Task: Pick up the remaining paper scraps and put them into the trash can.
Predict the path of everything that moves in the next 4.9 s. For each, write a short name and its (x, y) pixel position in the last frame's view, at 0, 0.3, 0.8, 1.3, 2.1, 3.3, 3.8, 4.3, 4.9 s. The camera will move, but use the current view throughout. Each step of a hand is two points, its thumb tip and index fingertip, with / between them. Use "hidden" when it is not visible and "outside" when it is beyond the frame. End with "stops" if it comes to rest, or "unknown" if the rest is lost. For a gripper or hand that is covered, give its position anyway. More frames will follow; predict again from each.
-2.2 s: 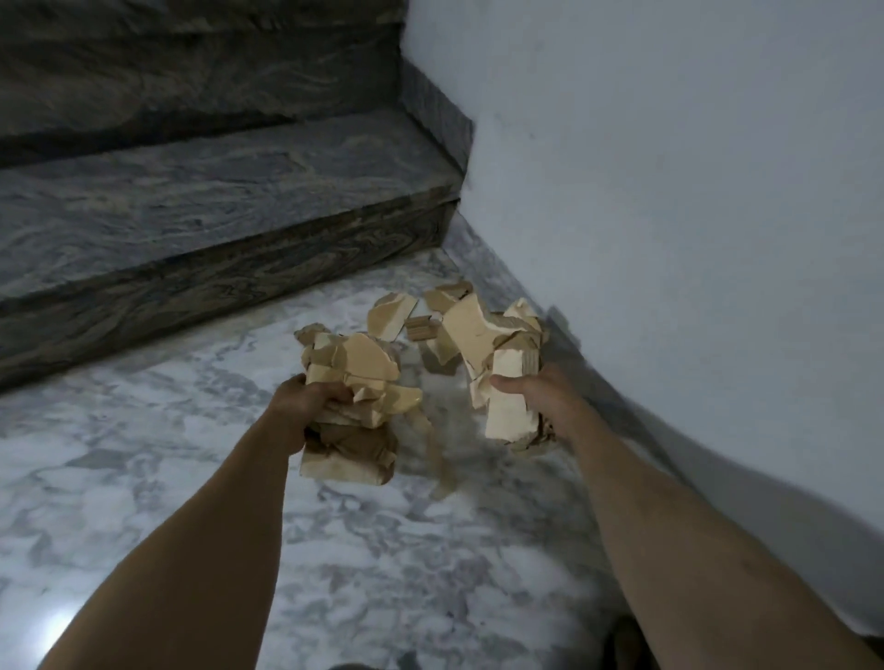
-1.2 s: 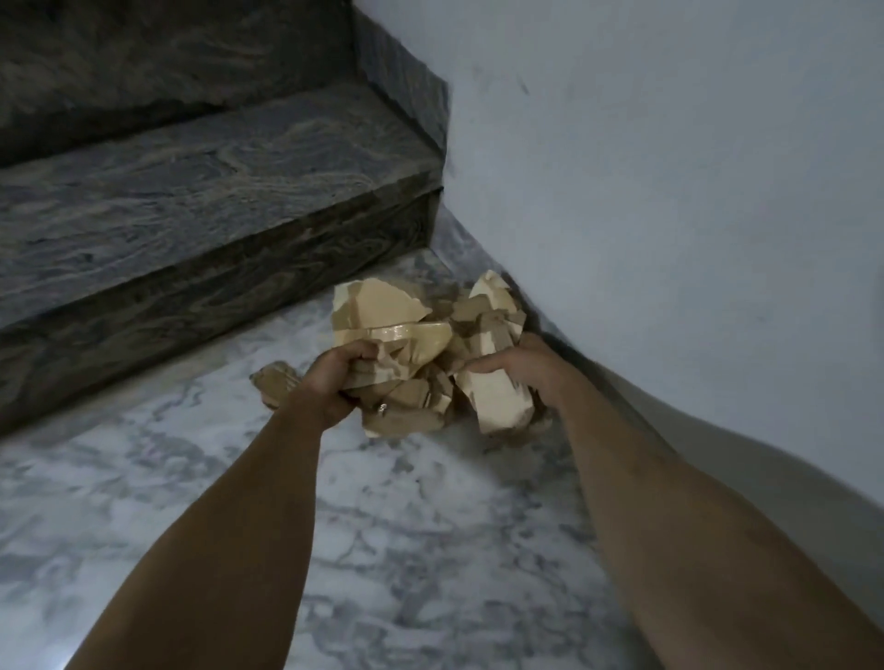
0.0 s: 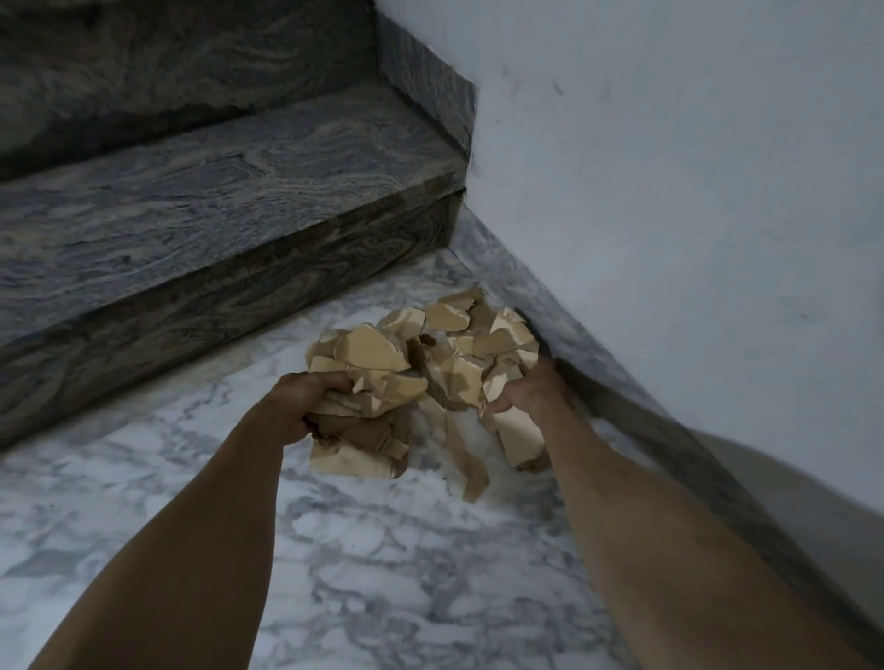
bunch of brown cardboard scraps: (362, 401) (385, 379) (415, 378) (424, 375) (353, 395) (418, 357) (427, 363) (376, 375) (403, 355)
bunch of brown cardboard scraps: (503, 383) (507, 385) (514, 390) (513, 385) (506, 323) (495, 371) (488, 369) (481, 335) (466, 293)
left hand: (353, 391)/(347, 395) (381, 365)/(376, 373) (423, 360)/(407, 357) (431, 359)/(416, 344) (345, 373)/(344, 373) (416, 339)/(429, 341) (417, 353)/(434, 354) (361, 359)/(383, 361) (396, 353)/(392, 334)
right hand: (480, 412)/(538, 364) (485, 411)/(526, 379) (485, 415)/(520, 388) (489, 418)/(507, 399) (491, 355)/(500, 334) (454, 344)/(470, 280) (470, 317)/(469, 322) (463, 338)/(473, 323) (466, 317)/(472, 311)

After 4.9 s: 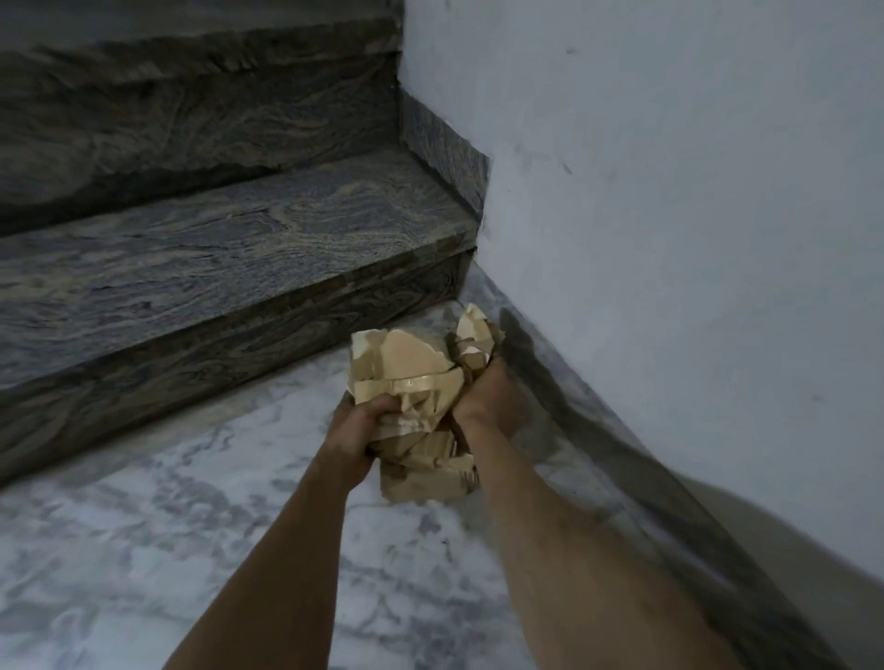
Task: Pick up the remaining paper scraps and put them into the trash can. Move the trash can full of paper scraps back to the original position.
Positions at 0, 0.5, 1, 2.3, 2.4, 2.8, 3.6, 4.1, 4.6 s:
bunch of brown cardboard scraps: (407, 407) (377, 409) outside hidden hidden hidden hidden outside outside
bunch of brown cardboard scraps: (474, 348) (467, 364) outside hidden hidden hidden hidden (48, 643) (48, 643)
left hand: (401, 406)/(398, 386) (361, 409)/(363, 395) unknown
right hand: (473, 372)/(479, 366) (459, 368)/(461, 347) unknown

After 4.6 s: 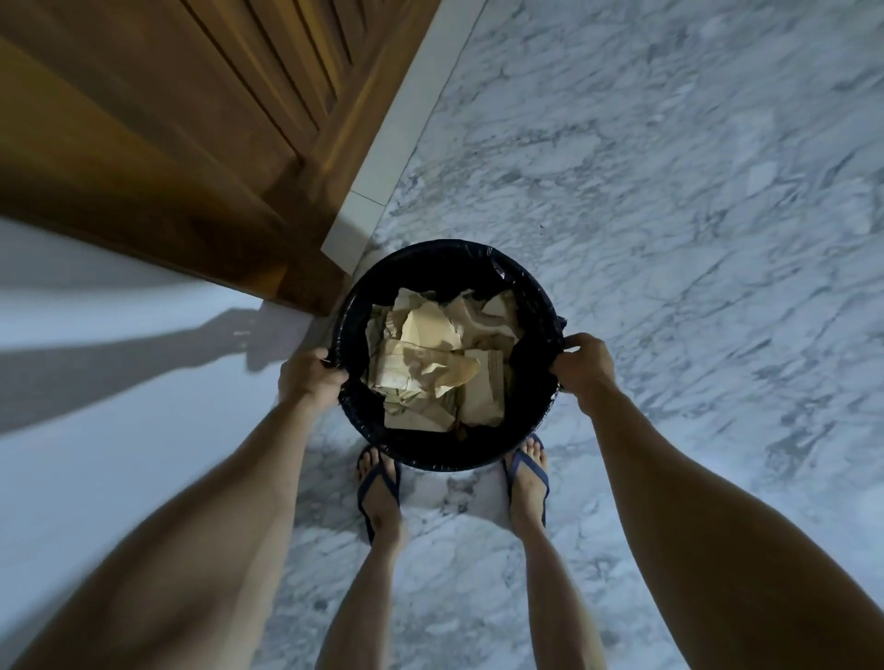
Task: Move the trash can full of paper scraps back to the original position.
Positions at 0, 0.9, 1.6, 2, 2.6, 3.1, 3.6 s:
trash can with black liner: (447, 355) outside outside outside outside outside outside
left hand: (345, 377)/(330, 363) outside outside outside outside outside outside
right hand: (557, 359)/(552, 348) outside outside outside outside outside outside

